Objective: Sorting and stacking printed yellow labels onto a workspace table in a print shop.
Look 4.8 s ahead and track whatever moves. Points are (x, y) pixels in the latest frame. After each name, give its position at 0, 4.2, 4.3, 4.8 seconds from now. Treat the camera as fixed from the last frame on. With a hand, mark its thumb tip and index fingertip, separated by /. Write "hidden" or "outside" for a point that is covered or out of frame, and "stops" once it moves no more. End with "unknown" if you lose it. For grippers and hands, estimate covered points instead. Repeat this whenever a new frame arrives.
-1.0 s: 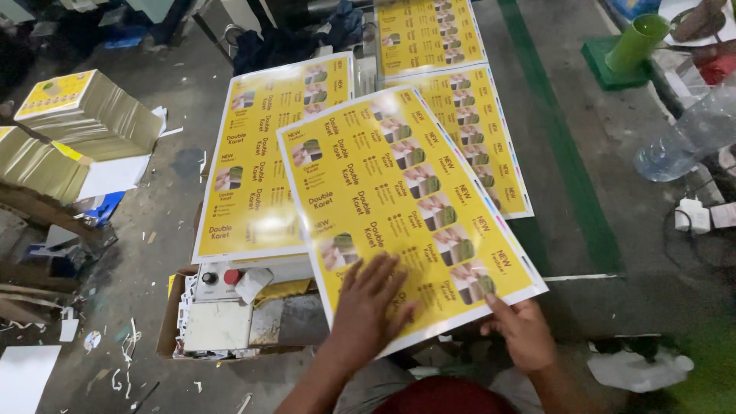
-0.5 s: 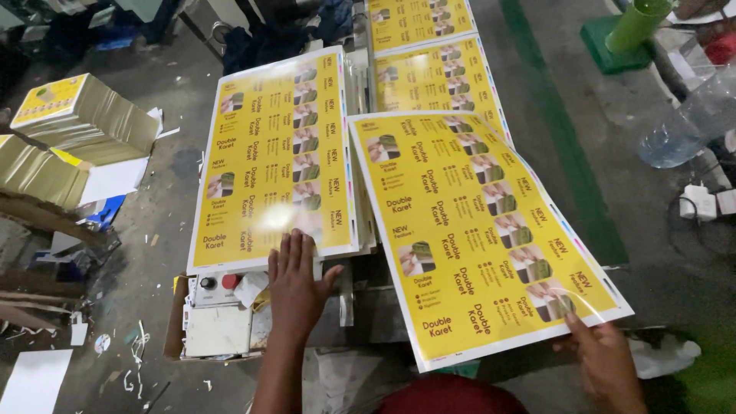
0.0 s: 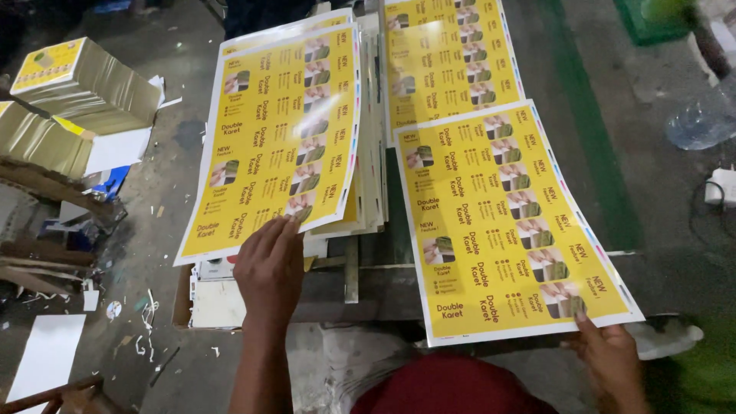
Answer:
yellow printed label sheet: (509, 224) (326, 42) stops
yellow printed label sheet: (279, 140) (475, 221) (464, 214) (436, 170)
left hand: (297, 232)/(293, 221) (319, 247)/(312, 223) (318, 245)/(311, 223) (312, 248)/(308, 224)
right hand: (583, 319)/(582, 311) (581, 321)/(579, 309) (568, 311)/(566, 299) (527, 243)/(522, 241)

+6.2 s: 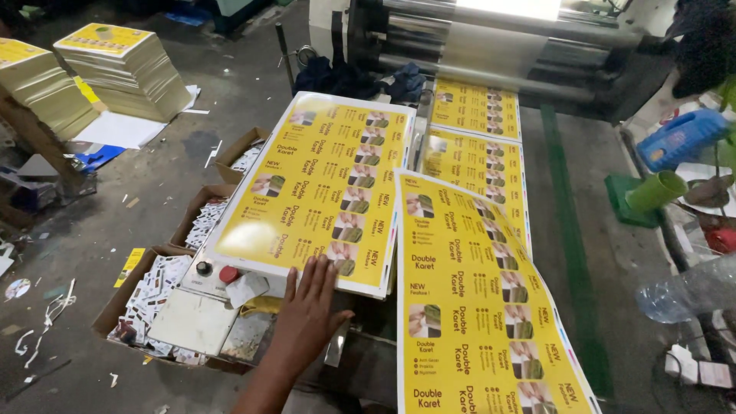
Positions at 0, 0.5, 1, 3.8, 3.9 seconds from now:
yellow printed label sheet: hidden hidden (481, 331) (469, 172) (469, 172)
yellow printed label sheet: (320, 186) (324, 177) (330, 195) (475, 323) (474, 322)
left hand: (351, 312)/(331, 265) (333, 254)/(332, 241) (335, 296)/(343, 279) stops

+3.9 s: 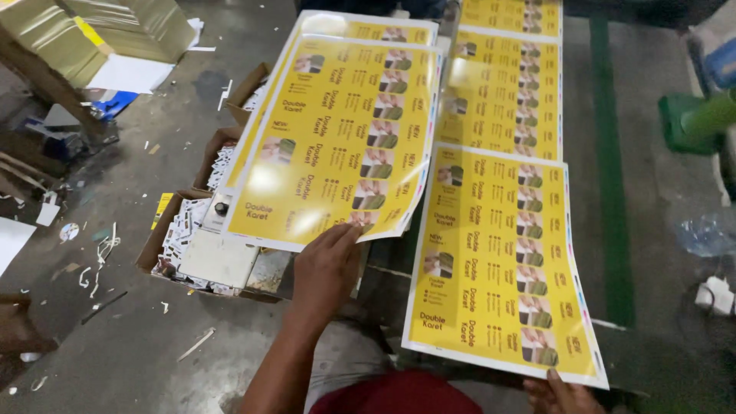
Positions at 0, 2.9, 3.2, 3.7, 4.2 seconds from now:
yellow printed label sheet: (498, 260) (531, 94) stops
yellow printed label sheet: (339, 140) (490, 262) (488, 260) (489, 258) (490, 226)
right hand: (553, 373)/(550, 360) (540, 375)/(538, 362) (541, 374)/(531, 374) (540, 376)/(532, 377) (524, 334)/(518, 328)

